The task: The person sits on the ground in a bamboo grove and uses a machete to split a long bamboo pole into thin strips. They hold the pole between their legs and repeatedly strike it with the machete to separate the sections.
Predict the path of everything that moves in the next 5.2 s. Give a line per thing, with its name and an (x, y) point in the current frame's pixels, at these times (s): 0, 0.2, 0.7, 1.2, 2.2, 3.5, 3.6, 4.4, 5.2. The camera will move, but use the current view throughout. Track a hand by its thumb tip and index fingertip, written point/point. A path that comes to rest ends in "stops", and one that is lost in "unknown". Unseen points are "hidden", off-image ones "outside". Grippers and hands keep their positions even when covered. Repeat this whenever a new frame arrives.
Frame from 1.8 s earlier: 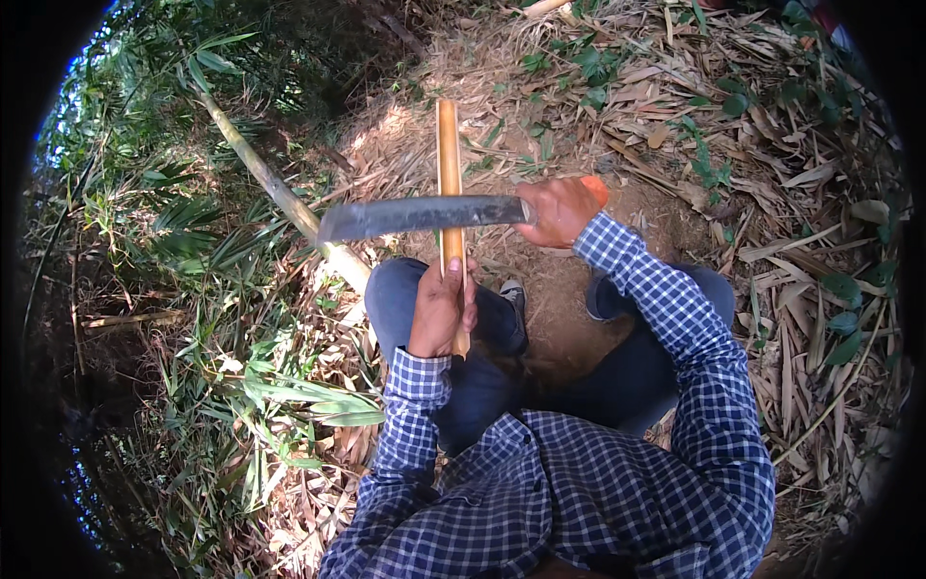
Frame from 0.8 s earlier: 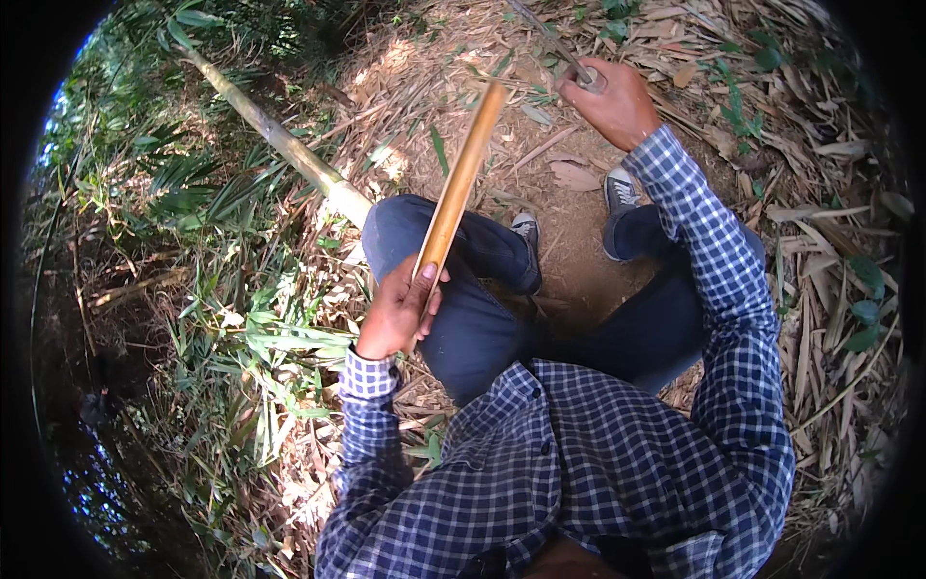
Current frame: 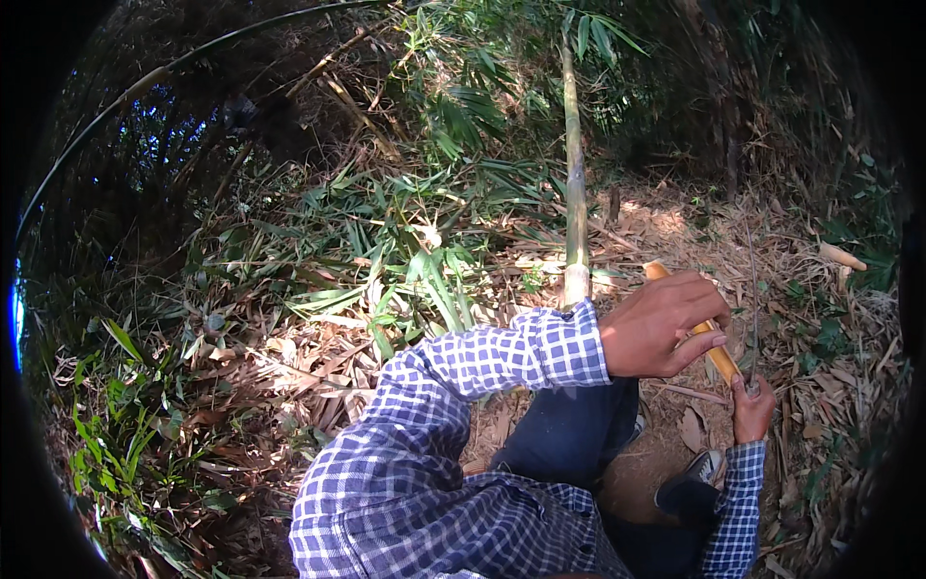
machete with orange handle: (754, 347) (767, 346) (756, 351) (739, 330) (739, 324) (745, 333) (745, 334) (714, 338) (726, 334)
short split yellow bamboo piece: (703, 327) (742, 305) (673, 299) (538, 245) (333, 148) (561, 325) (561, 326) (664, 350) (657, 356)
left hand: (722, 332)/(717, 316) (698, 380)/(693, 364) (677, 318)/(679, 333) (541, 247)/(557, 251) (338, 141)/(344, 132) (563, 336)/(572, 344) (564, 336)/(573, 345) (664, 359)/(670, 371) (657, 367)/(661, 379)
right hand: (738, 378)/(745, 381) (742, 372)/(739, 382) (730, 380)/(729, 390) (734, 383)/(737, 388) (732, 377)/(736, 383) (736, 377)/(740, 387) (735, 377)/(739, 387) (715, 389)/(721, 390) (720, 386)/(725, 390)

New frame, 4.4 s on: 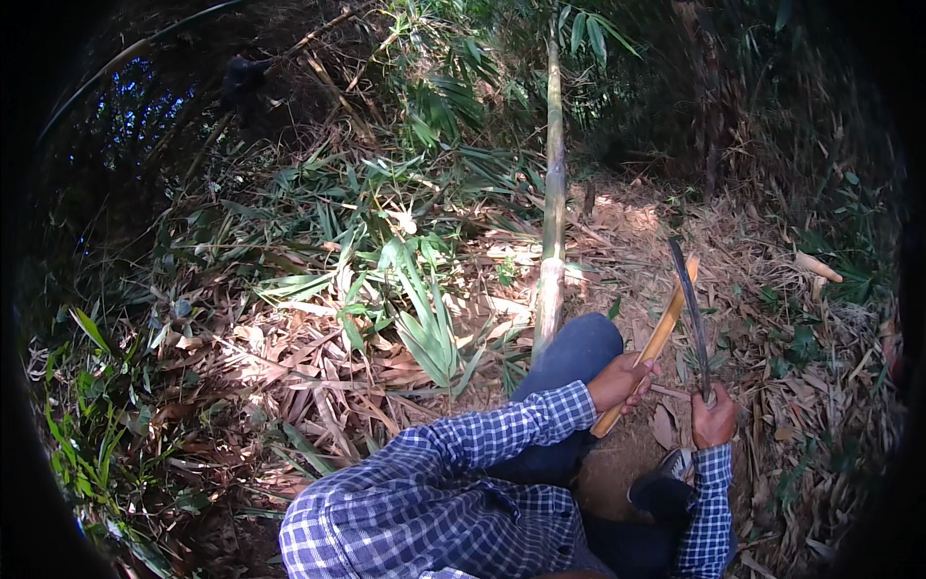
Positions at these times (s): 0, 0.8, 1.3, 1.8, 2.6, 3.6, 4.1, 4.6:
machete with orange handle: (699, 340) (711, 338) (718, 342) (726, 340) (688, 328) (644, 365) (670, 352) (656, 363)
short split yellow bamboo piece: (651, 350) (642, 355) (635, 361) (626, 363) (635, 345) (646, 375) (647, 381) (644, 391)
left hand: (650, 359)/(656, 371) (642, 366)/(646, 379) (635, 372)/(639, 383) (624, 375)/(628, 386) (626, 359)/(629, 378) (639, 388)/(633, 403) (638, 397)/(630, 412) (633, 406)/(625, 421)
right hand: (699, 391)/(704, 392) (703, 388)/(708, 392) (709, 386)/(713, 391) (714, 384)/(717, 390) (691, 395)/(701, 390) (676, 405)/(687, 396) (696, 392)/(708, 389) (686, 402)/(695, 392)

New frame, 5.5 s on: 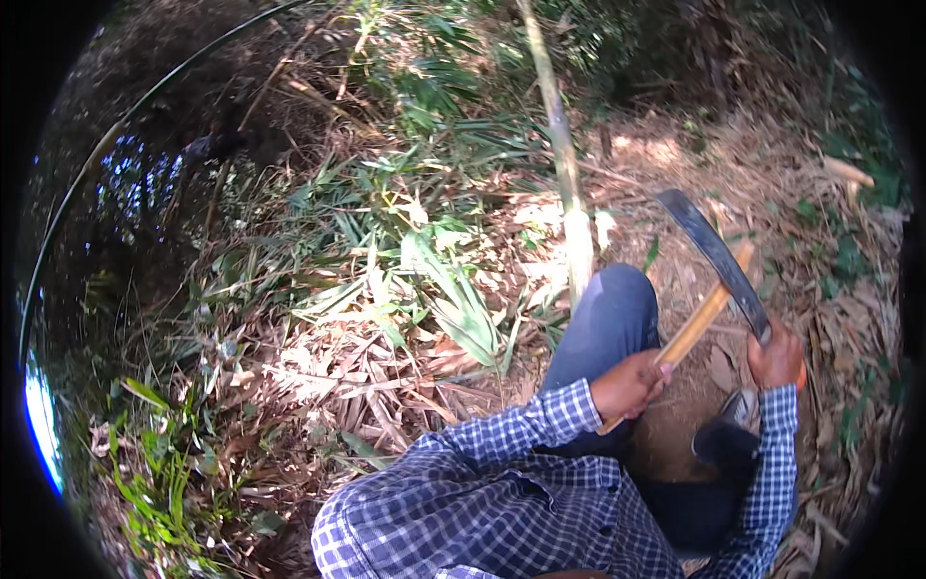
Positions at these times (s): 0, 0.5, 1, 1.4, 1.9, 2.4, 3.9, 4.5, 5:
machete with orange handle: (735, 281) (686, 314) (730, 280) (691, 317) (741, 271) (690, 321) (701, 306) (732, 277) (698, 299)
short split yellow bamboo piece: (680, 345) (682, 331) (677, 334) (674, 328) (675, 335) (676, 332) (671, 333) (681, 332) (671, 324)

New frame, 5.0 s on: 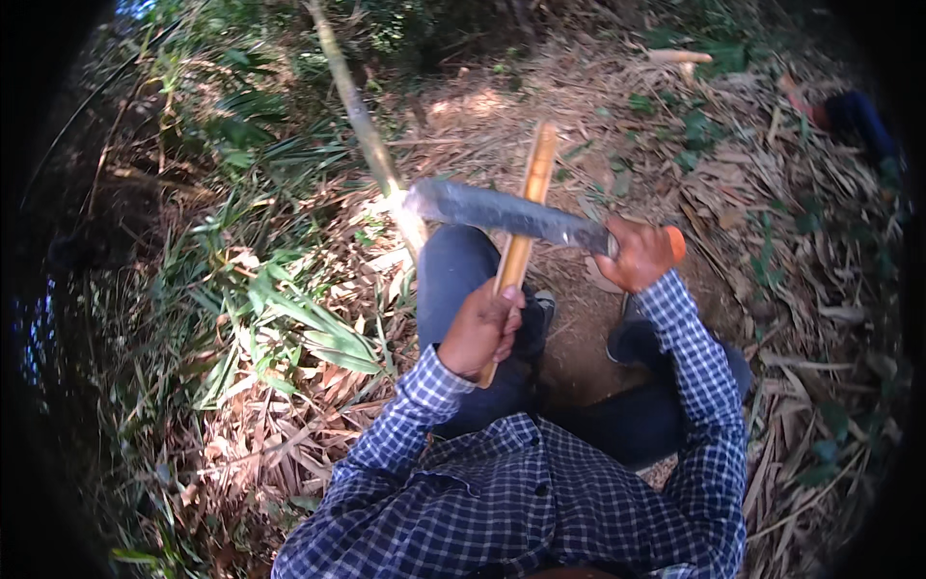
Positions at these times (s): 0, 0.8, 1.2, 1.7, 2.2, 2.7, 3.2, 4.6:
machete with orange handle: (543, 221) (572, 195) (540, 230) (577, 198) (567, 207) stops
left hand: (516, 283)/(523, 304) (506, 276)/(505, 296) (506, 271)/(506, 290) (505, 286)/(510, 303) (509, 274)/(508, 294) (511, 271)/(511, 290) (513, 272)/(514, 291) (516, 273)/(521, 285)

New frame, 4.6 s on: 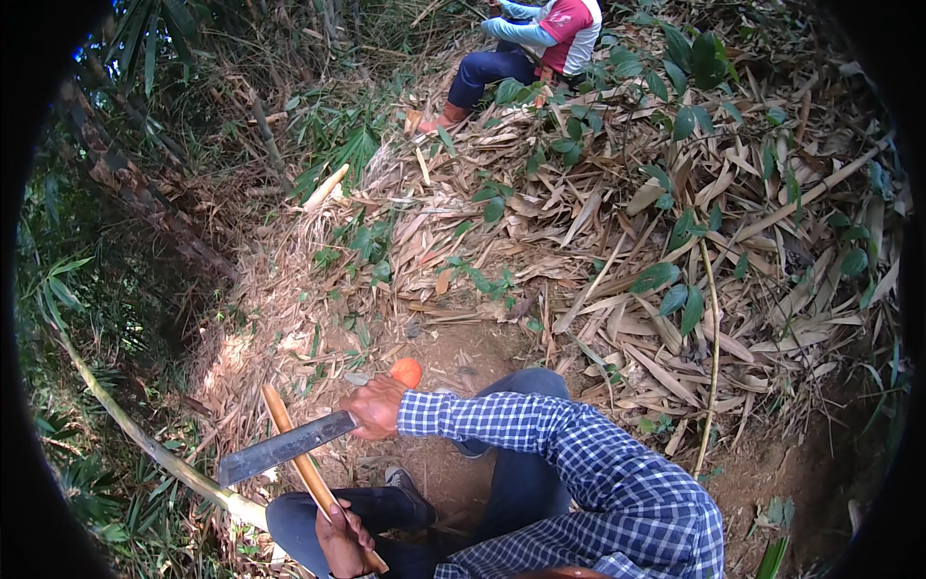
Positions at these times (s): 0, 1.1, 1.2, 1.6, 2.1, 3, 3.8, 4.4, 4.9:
machete with orange handle: (315, 433) (320, 410) (320, 408) (318, 411) (320, 440) (313, 431) (319, 432) (297, 412) (319, 474)
short split yellow bamboo piece: (314, 483) (335, 472) (332, 469) (334, 476) (315, 473) (314, 468) (326, 480) (321, 492) (307, 465)
left hand: (327, 504)/(341, 504) (350, 488)/(362, 489) (351, 486)/(362, 489) (352, 494)/(358, 489) (331, 497)/(348, 494) (332, 487)/(348, 486) (351, 503)/(368, 506) (336, 507)/(350, 510) (327, 498)/(340, 500)
right hand: (358, 428)/(361, 412) (367, 402)/(361, 387) (366, 400)/(359, 385) (366, 406)/(361, 390) (364, 439)/(353, 421) (356, 425)/(353, 410) (357, 404)/(358, 392) (354, 421)/(353, 410) (362, 444)/(355, 428)

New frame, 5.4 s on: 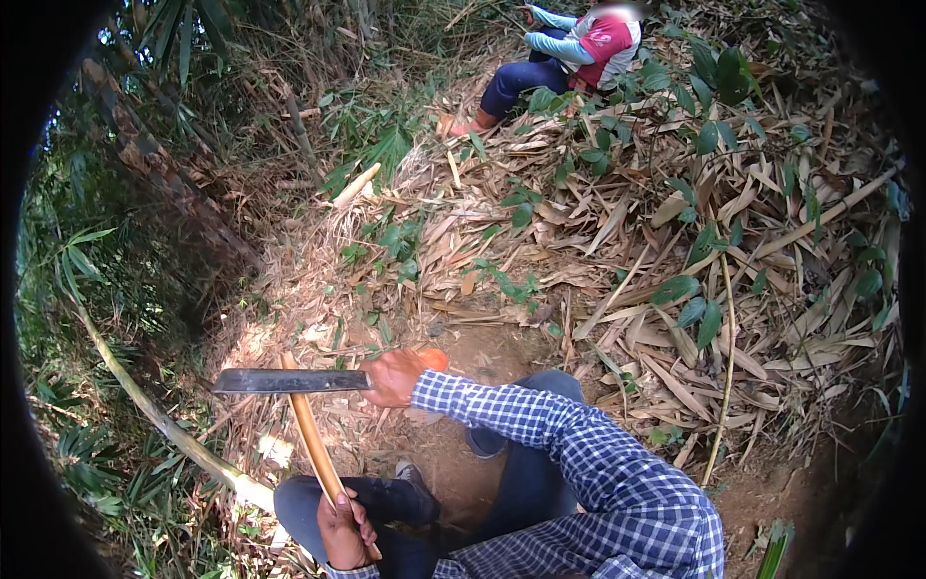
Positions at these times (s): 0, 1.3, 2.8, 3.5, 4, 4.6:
machete with orange handle: (326, 381) (329, 409) (329, 387) (331, 383) (335, 404) (334, 463)
short split yellow bamboo piece: (323, 463) (323, 462) (321, 464) (318, 461) (330, 474) (315, 486)
right hand: (370, 405)/(370, 394) (370, 412)/(368, 397) (371, 407)/(373, 395) (379, 401)/(379, 380) (376, 403)/(380, 394) (369, 428)/(366, 415)

